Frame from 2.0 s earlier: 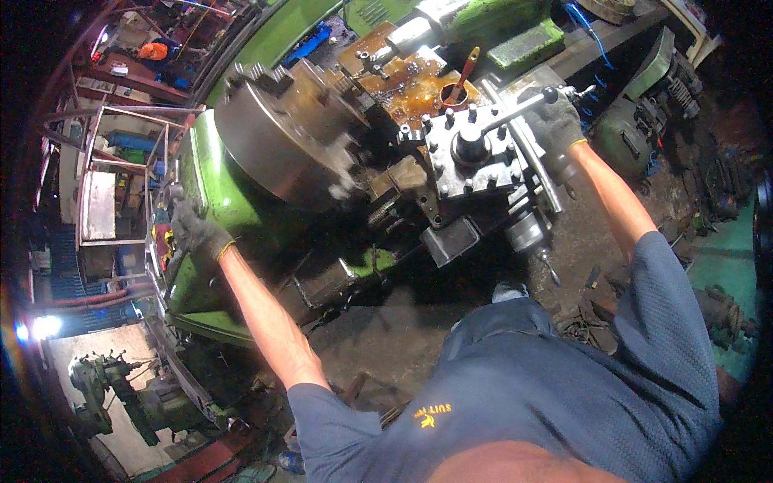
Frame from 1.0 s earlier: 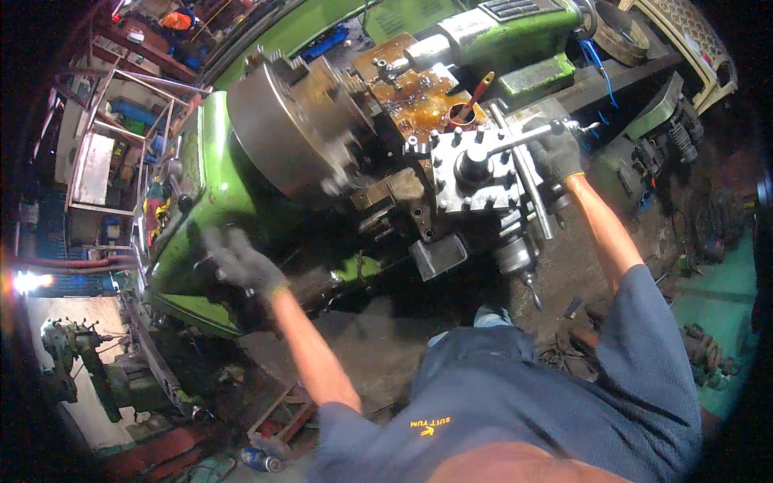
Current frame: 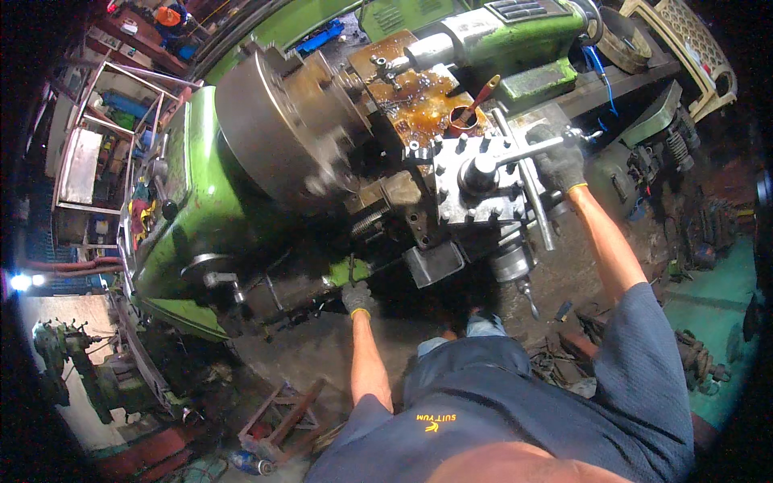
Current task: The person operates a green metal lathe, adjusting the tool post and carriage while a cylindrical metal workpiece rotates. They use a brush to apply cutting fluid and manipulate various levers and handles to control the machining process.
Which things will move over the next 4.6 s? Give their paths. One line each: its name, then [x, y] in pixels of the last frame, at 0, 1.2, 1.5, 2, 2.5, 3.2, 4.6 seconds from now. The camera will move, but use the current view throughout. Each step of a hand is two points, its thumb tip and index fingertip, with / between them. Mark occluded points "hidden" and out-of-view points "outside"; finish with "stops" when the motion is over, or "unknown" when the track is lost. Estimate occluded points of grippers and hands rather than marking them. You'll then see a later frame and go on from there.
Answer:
thin bent metal control lever: [351, 269] [365, 274] [368, 276] [375, 279] stops
left hand: [368, 279]/[366, 283] [388, 296]/[381, 294] [393, 246]/[388, 242] [502, 136]/[487, 144] [484, 129]/[471, 144] [473, 135]/[466, 142] [480, 133]/[469, 147]

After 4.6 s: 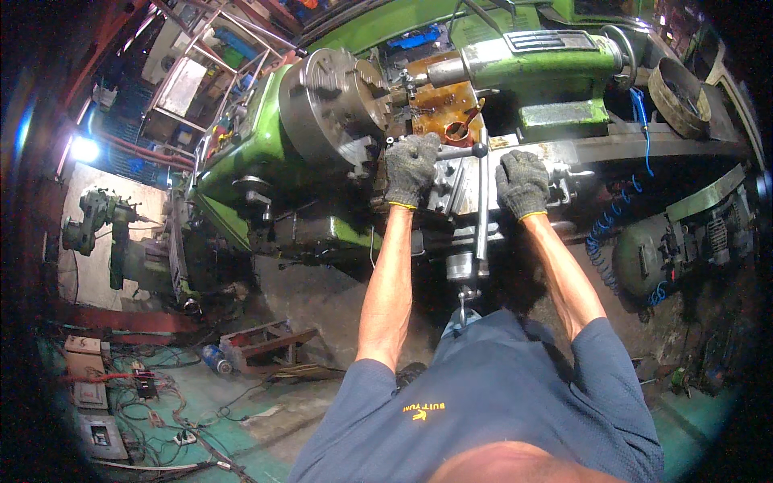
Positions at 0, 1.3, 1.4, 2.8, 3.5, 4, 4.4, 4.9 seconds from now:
tailstock handwheel: [621, 57] [621, 57] [621, 57] [621, 57] [621, 57] [627, 52] [641, 60] [645, 59]
left hand: [435, 139]/[431, 150] [429, 141]/[427, 152] [426, 141]/[426, 151] [433, 140]/[430, 150] [435, 142]/[431, 151] [429, 155]/[428, 156] [431, 156]/[431, 155] [498, 175]/[494, 174]
right hand: [501, 168]/[508, 165] [497, 170]/[507, 167] [497, 170]/[507, 167] [500, 169]/[508, 167] [616, 85]/[624, 81] [626, 45]/[635, 40] [639, 49]/[646, 49] unknown

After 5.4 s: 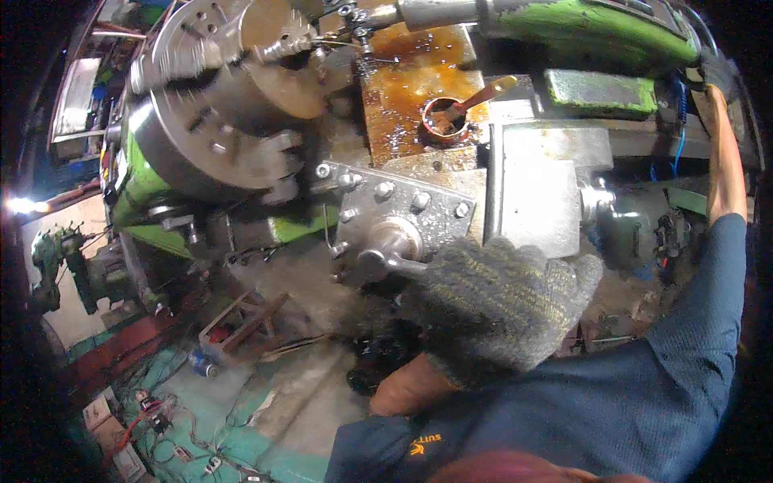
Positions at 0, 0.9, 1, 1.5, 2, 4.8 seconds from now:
blue air blow gun: [680, 97] [680, 97] [680, 97] [680, 97] [657, 74] [389, 28]
left hand: [542, 295]/[534, 284] [495, 338]/[488, 317] [486, 341]/[477, 321] [483, 317]/[467, 295] [445, 255]/[415, 242] [492, 194]/[466, 206]

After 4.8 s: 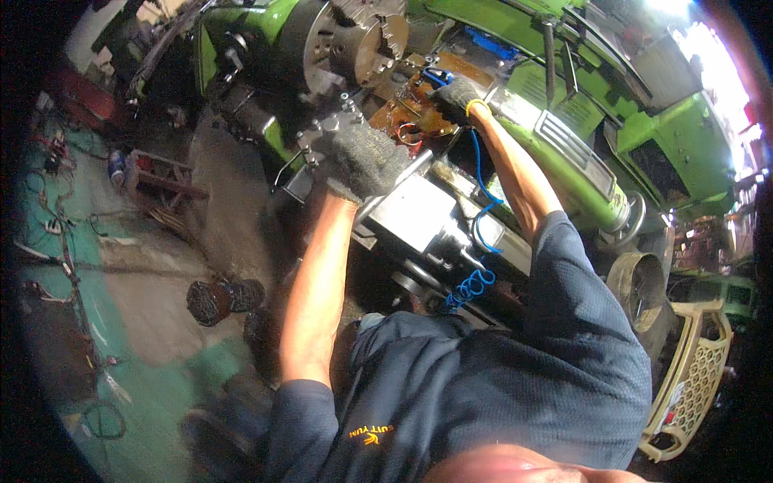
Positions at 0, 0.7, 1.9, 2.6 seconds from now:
red-handled brush: [411, 144] [411, 144] [411, 144] [431, 120]
blue air blow gun: [437, 80] [539, 349] [596, 254] [596, 254]
left hand: [404, 153]/[388, 155] [379, 149]/[373, 146] [389, 159]/[382, 145] [416, 186]/[410, 181]
right hand: [429, 93]/[440, 102] [522, 345]/[527, 349] [475, 175]/[487, 166] [447, 123]/[451, 120]

